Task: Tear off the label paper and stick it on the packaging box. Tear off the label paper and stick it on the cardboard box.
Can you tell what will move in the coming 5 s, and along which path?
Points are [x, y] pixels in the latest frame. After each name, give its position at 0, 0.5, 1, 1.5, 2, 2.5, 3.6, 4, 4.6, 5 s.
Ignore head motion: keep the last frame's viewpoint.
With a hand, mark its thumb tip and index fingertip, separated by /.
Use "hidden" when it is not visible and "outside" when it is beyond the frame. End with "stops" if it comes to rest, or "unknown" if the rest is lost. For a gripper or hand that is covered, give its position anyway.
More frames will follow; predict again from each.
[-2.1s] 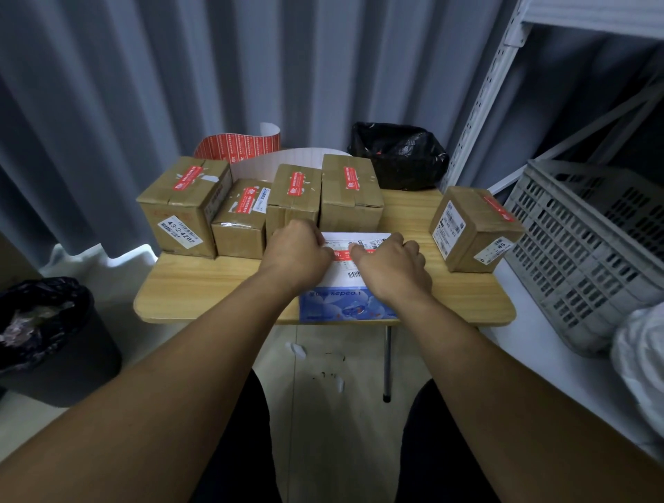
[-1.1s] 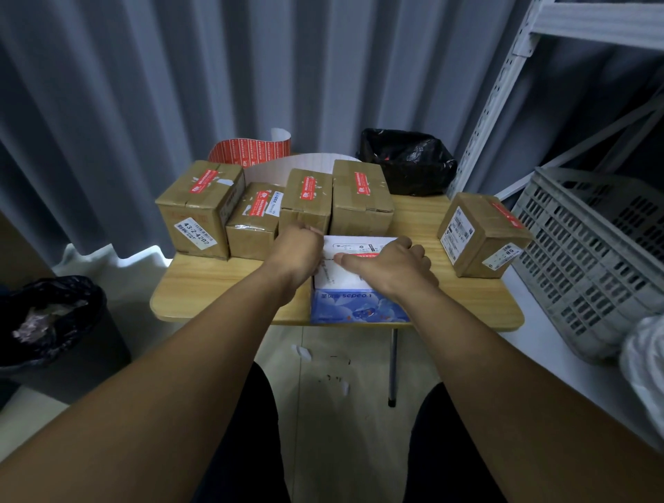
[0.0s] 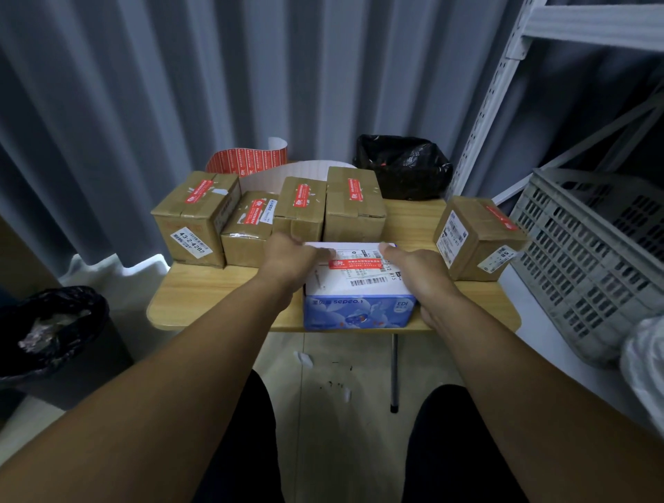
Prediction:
blue and white box: [358, 286] [365, 285] [405, 310] [444, 299] [451, 278] [432, 250] [425, 218] stops
creased brown cardboard box: [479, 240] [479, 240] [479, 240] [479, 240] [479, 240] [479, 240] [474, 238] [482, 259] [455, 290] [456, 289]
torn red label: [501, 217] [501, 217] [501, 217] [501, 217] [501, 217] [501, 217] [498, 213] [508, 228] [481, 255] [460, 276]
left hand: [333, 251]/[320, 254] [327, 257]/[321, 254] [358, 285]/[349, 288] [412, 296]/[392, 297] [426, 300]/[393, 282] [403, 279]/[382, 270] [393, 257]/[397, 257] [407, 261]/[408, 263] [459, 310]/[421, 256] [485, 313]/[424, 252]
right hand: [382, 247]/[386, 266] [397, 247]/[395, 269] [433, 268]/[439, 283] [451, 272]/[457, 273] [444, 275]/[459, 260] [425, 265]/[425, 249] [463, 240]/[484, 213] [454, 259]/[489, 227] [451, 258]/[469, 258] [463, 244]/[469, 254]

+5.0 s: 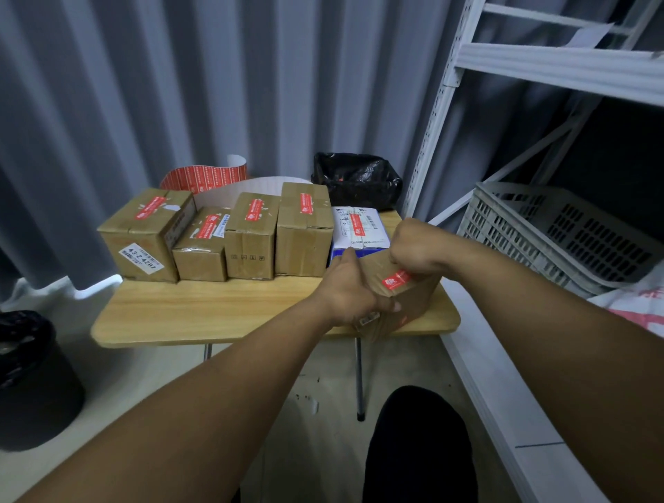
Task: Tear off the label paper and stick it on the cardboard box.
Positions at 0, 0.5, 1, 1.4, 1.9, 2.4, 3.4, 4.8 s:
creased brown cardboard box: [394, 292] [334, 285] [318, 287] [318, 287] [317, 287] [315, 287] [315, 286] [309, 287]
torn red label: [395, 280] [333, 275] [315, 275] [313, 276] [312, 275] [310, 275] [303, 274] [291, 273]
left hand: [413, 311]/[367, 260] [314, 300]/[314, 251] [298, 285]/[297, 250] [303, 286]/[297, 250] [295, 294]/[294, 250] [294, 298]/[293, 249] [297, 297]/[290, 245] [263, 247]/[270, 252]
right hand: [398, 251]/[402, 259] [374, 271]/[361, 265] [339, 276]/[333, 268] [340, 273]/[338, 271] [336, 263]/[338, 271] [333, 263]/[343, 272] [313, 261]/[332, 254] [296, 278]/[288, 267]

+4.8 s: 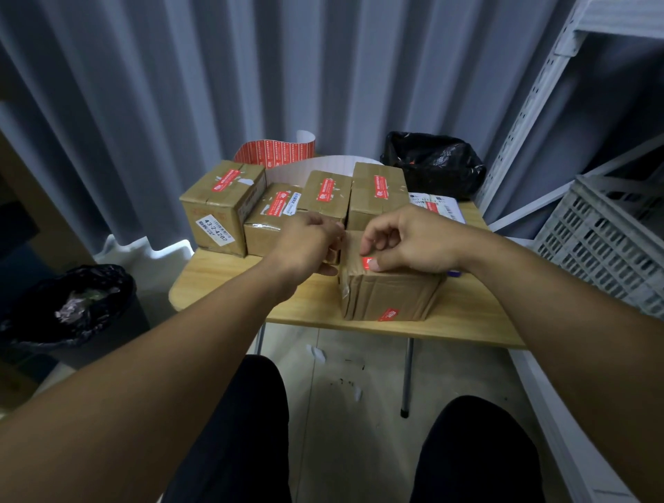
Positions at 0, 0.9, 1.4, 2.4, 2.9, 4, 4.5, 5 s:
torn red label: [368, 263] [371, 265] [375, 268] [380, 268] [390, 265] [396, 260] [394, 256] [399, 255]
left hand: [337, 231]/[343, 237] [347, 257]/[343, 241] [347, 257]/[345, 242] [349, 257]/[353, 243] [356, 256]/[352, 238] stops
right hand: [369, 268]/[362, 255] [366, 265]/[362, 260] [365, 259]/[366, 262] [365, 259]/[364, 263] [377, 249]/[376, 252] [390, 265]/[409, 266] [389, 256]/[400, 259] [394, 251]/[400, 246]

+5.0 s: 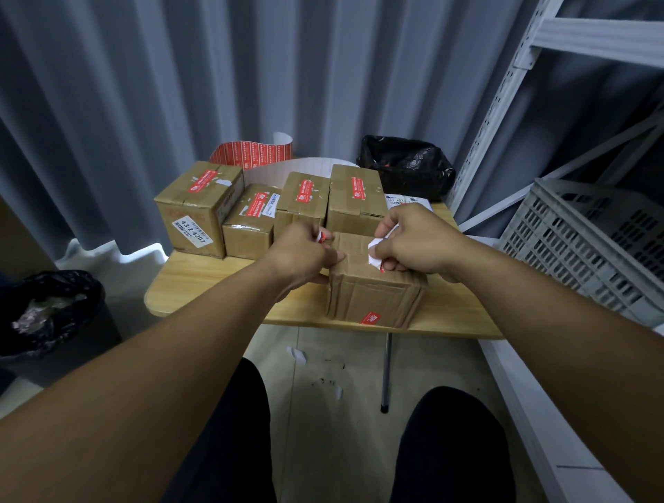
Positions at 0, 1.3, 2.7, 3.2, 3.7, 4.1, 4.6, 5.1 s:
torn red label: [377, 253] [391, 236] [406, 217] [411, 181] [419, 132] [411, 137] hidden hidden
left hand: [338, 255]/[334, 241] [342, 256]/[331, 235] [396, 213]/[396, 223] [396, 195]/[409, 190] [342, 130]/[346, 126] [333, 149]/[331, 151] [333, 172]/[332, 176] [338, 172]/[334, 173]
right hand: [372, 249]/[377, 244] [391, 212]/[398, 234] [412, 215]/[410, 212] [409, 189]/[418, 179] [430, 130]/[421, 124] [419, 135]/[413, 133] [415, 141]/[410, 138] [395, 149]/[389, 146]

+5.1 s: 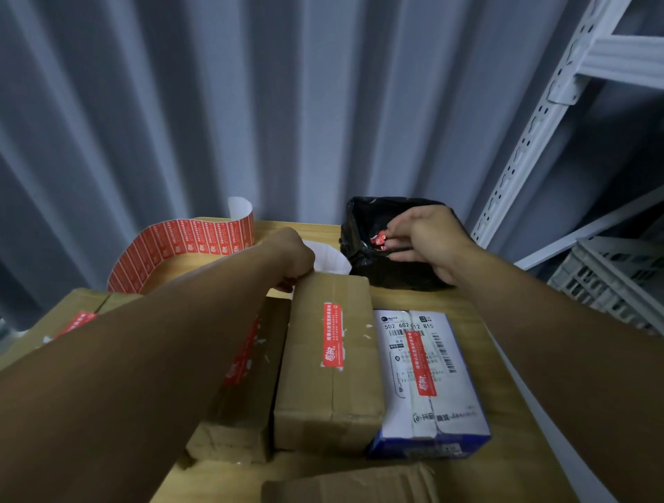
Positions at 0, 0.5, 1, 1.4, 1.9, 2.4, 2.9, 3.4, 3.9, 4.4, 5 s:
long strip of red labels on white backing: [213, 240] [277, 253] [286, 233] [289, 233] [282, 241] [282, 242] [276, 244] [269, 256] [172, 325] stops
red label sticker: hidden hidden hidden hidden [293, 209] [293, 204] [287, 218] [317, 234] [343, 276] [348, 483] outside
left hand: [311, 268]/[306, 266] [306, 209]/[315, 212] [297, 188]/[275, 203] [302, 194]/[290, 206] [286, 191]/[281, 201] [283, 191]/[286, 201] [262, 200]/[267, 201] [264, 227]/[260, 235] [237, 267]/[246, 274] [280, 484]/[300, 449] outside
right hand: [392, 235]/[384, 231] [323, 246]/[311, 219] [334, 160]/[340, 172] [319, 156]/[325, 178] [317, 208]/[309, 187] [313, 199]/[317, 181] [313, 224]/[309, 223] [353, 237]/[351, 238] [382, 281]/[380, 280] [385, 490]/[404, 484] outside

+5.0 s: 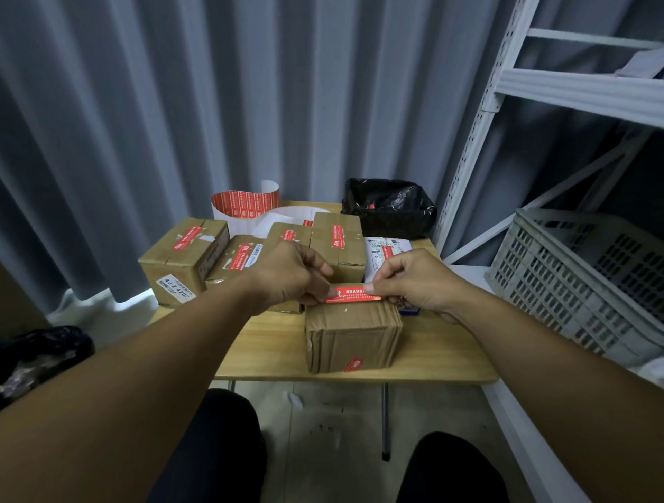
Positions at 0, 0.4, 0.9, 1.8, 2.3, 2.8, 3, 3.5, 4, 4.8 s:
red label sticker: [353, 294] [347, 298] [349, 301] [345, 304] [346, 303] [352, 304] [346, 304] [344, 301] [336, 305] [343, 301]
left hand: [328, 298]/[327, 281] [325, 300]/[326, 287] [327, 305]/[328, 292] [327, 305]/[330, 292] [327, 305]/[330, 292] [329, 305]/[331, 292] [329, 305]/[331, 291] [323, 299]/[325, 292] [313, 295]/[320, 290] [303, 291]/[318, 281]
right hand: [364, 292]/[376, 290] [358, 296]/[369, 294] [360, 296]/[370, 296] [362, 296]/[376, 280] [347, 296]/[382, 276] [368, 291]/[378, 287] [345, 285]/[373, 287] [360, 288]/[372, 288] [341, 288]/[383, 275] [317, 295]/[371, 273]

